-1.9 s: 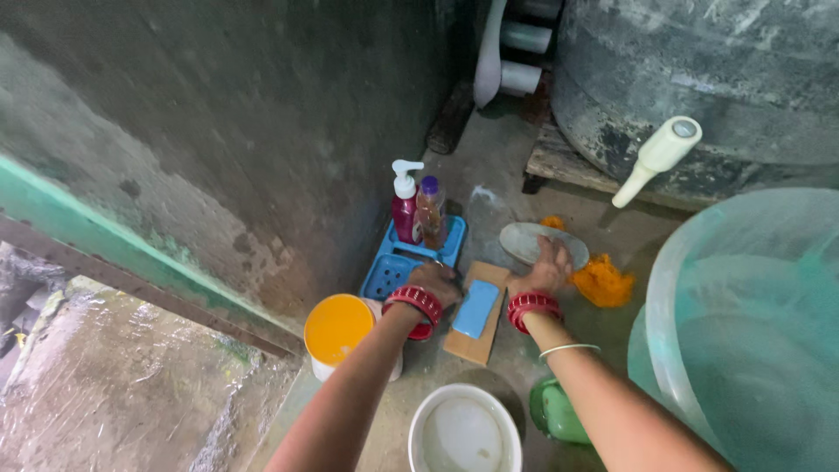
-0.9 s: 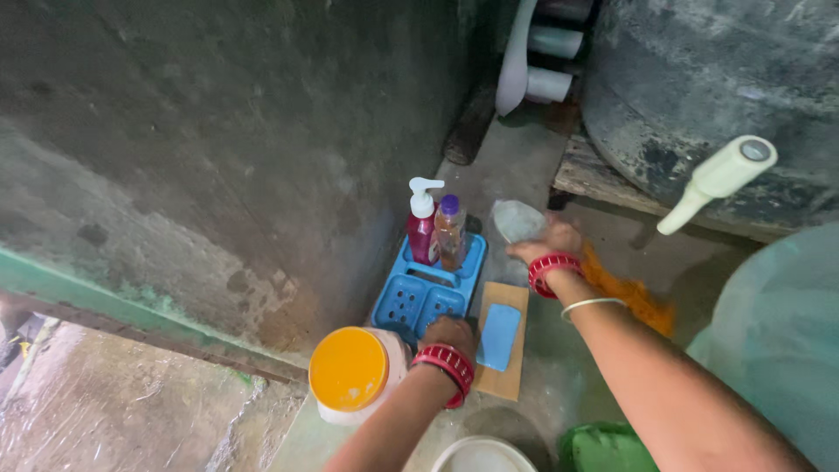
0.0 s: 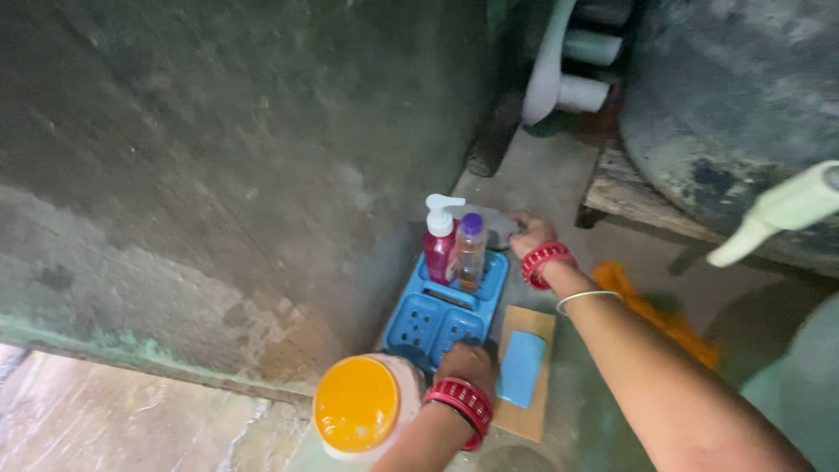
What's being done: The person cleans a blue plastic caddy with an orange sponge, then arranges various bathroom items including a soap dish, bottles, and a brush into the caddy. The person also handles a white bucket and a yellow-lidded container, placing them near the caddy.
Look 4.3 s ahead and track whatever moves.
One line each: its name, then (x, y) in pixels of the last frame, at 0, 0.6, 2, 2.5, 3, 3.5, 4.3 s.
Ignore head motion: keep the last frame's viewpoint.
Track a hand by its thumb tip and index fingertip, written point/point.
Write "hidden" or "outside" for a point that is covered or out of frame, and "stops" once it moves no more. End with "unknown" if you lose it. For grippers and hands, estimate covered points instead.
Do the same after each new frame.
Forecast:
brown board with blue soap bar: (522, 370) (523, 377) (517, 189) (504, 188) (494, 201) stops
orange mesh sponge: (655, 315) (655, 315) (655, 315) (655, 315) (655, 315) (651, 315) (519, 284)
left hand: (480, 369)/(470, 358) (495, 401)/(491, 393) (508, 352)/(505, 322) (493, 348)/(495, 316) (491, 347)/(494, 316) (514, 353)/(493, 317) (499, 256)/(511, 271)
right hand: (512, 237)/(508, 216) (523, 327)/(533, 325) (553, 215)/(557, 208) (544, 217)/(546, 208) (546, 224)/(552, 216) (596, 314)/(602, 311) (532, 292)/(536, 275)

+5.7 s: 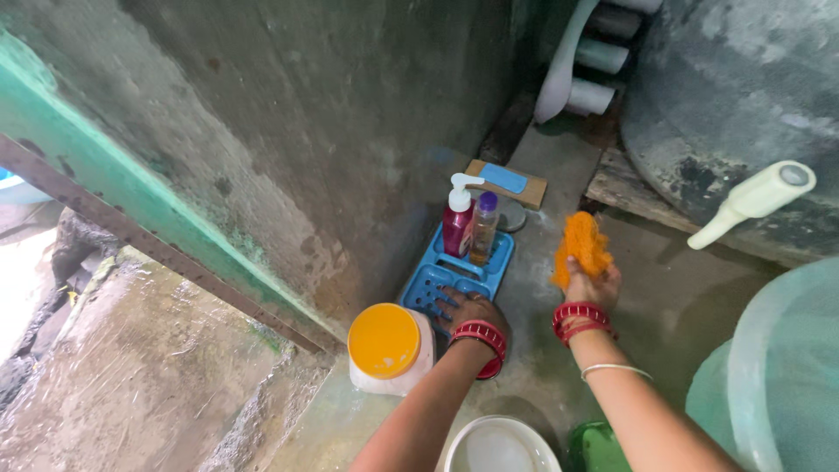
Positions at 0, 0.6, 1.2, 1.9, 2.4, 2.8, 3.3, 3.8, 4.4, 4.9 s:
orange mesh sponge: (582, 248) (557, 185) (489, 179) (484, 165) stops
small white bucket: (502, 451) (502, 451) (502, 451) (502, 451) (502, 451) (489, 463) (501, 378) (525, 301) (572, 268) (577, 267)
green soap dish with soap: (596, 450) (596, 450) (596, 450) (596, 450) (596, 450) (596, 450) (596, 450) (596, 450) (618, 451) (539, 361)
left hand: (488, 311)/(463, 292) (476, 314)/(460, 292) (473, 321)/(459, 297) (480, 317)/(461, 298) (547, 378)/(525, 348) (486, 436)/(512, 405) (493, 345)/(506, 332) (582, 326)/(584, 294) (573, 411)/(570, 401) (520, 390)/(507, 387)
right hand: (571, 257)/(602, 253) (552, 201)/(580, 185) (497, 206)/(499, 189) (530, 226)/(526, 193) (517, 265)/(520, 251) (531, 289)/(535, 276) (538, 271)/(539, 266) (553, 278)/(551, 262) (620, 244)/(618, 229) (624, 248)/(620, 236)

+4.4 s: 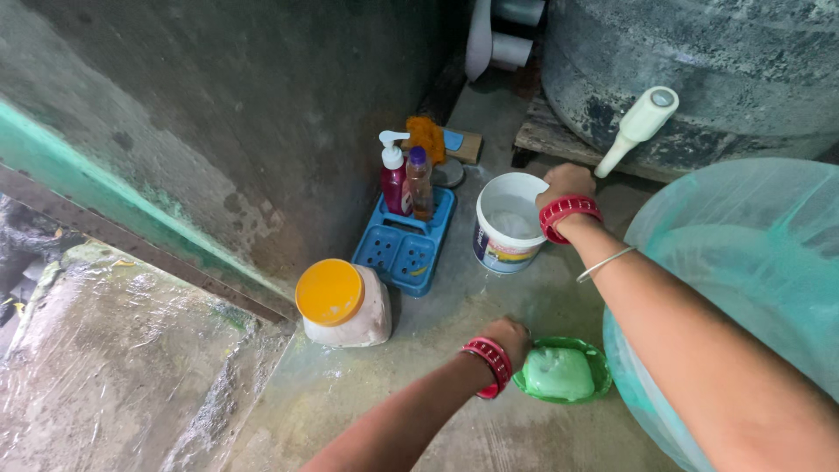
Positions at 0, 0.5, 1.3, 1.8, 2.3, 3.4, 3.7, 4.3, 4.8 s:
small white bucket: (511, 223) (513, 220) (511, 227) (506, 227) (515, 224) (472, 269) (485, 265) (454, 194) (441, 139)
green soap dish with soap: (560, 371) (487, 305) (394, 254) (382, 228) stops
left hand: (522, 346)/(521, 339) (475, 334)/(464, 334) (416, 272)/(408, 284) (467, 257)/(451, 259) (466, 243)/(470, 237) (485, 267)/(478, 266) (490, 287)/(478, 274) (492, 127)/(500, 131) (463, 86)/(460, 86)
right hand: (547, 195)/(545, 183) (549, 198)/(545, 188) (546, 207)/(544, 202) (526, 193)/(521, 176) (467, 232)/(486, 234) (522, 276)/(511, 280) (555, 276)/(535, 281) (539, 101)/(538, 22) (530, 76)/(527, 37)

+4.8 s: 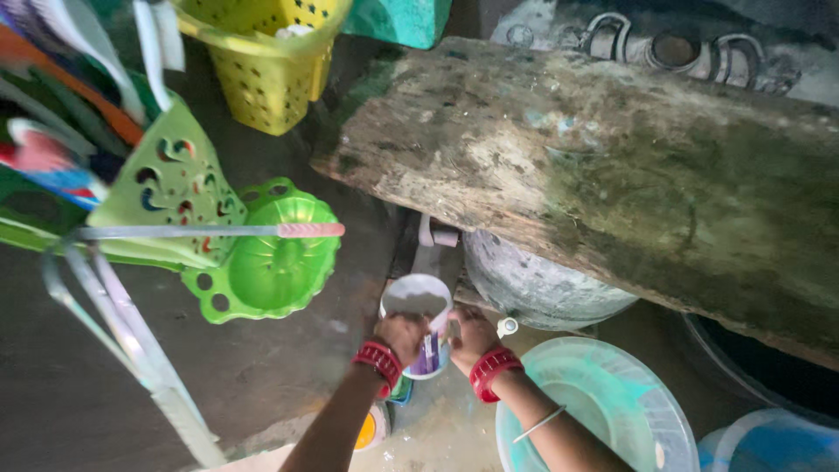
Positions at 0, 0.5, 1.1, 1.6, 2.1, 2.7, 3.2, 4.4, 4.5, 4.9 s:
small white bucket: (417, 324) (427, 376) (497, 446) outside outside outside outside outside outside outside
left hand: (426, 334)/(424, 328) (438, 381)/(447, 360) (497, 428)/(496, 414) (507, 460)/(511, 440) outside outside outside (383, 464)/(375, 462) outside outside
right hand: (453, 337)/(451, 316) (458, 377)/(463, 358) (518, 408)/(511, 387) (522, 445)/(511, 430) outside outside outside outside/(459, 407) outside/(473, 412) outside/(468, 411)

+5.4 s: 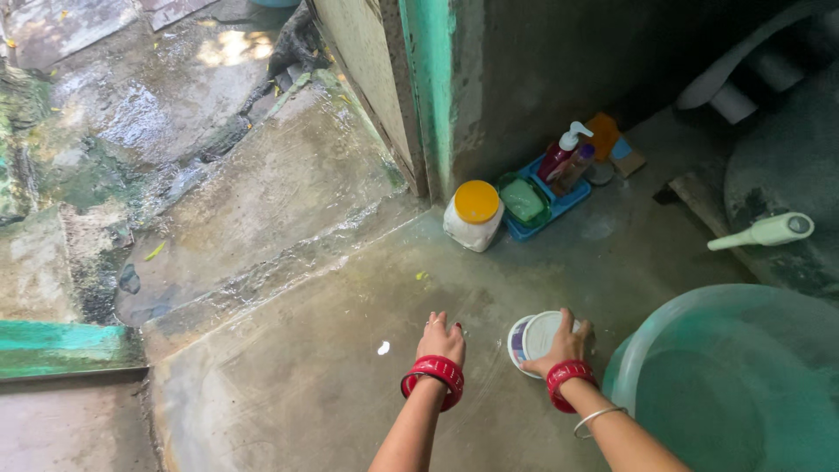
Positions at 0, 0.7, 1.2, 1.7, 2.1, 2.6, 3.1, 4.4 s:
small white bucket: (540, 344) outside outside outside hidden hidden hidden hidden
left hand: (454, 325)/(440, 312) (503, 350)/(490, 310) (608, 380)/(577, 296) unknown
right hand: (523, 365)/(569, 307) (505, 350)/(528, 296) (680, 401)/(723, 290) unknown

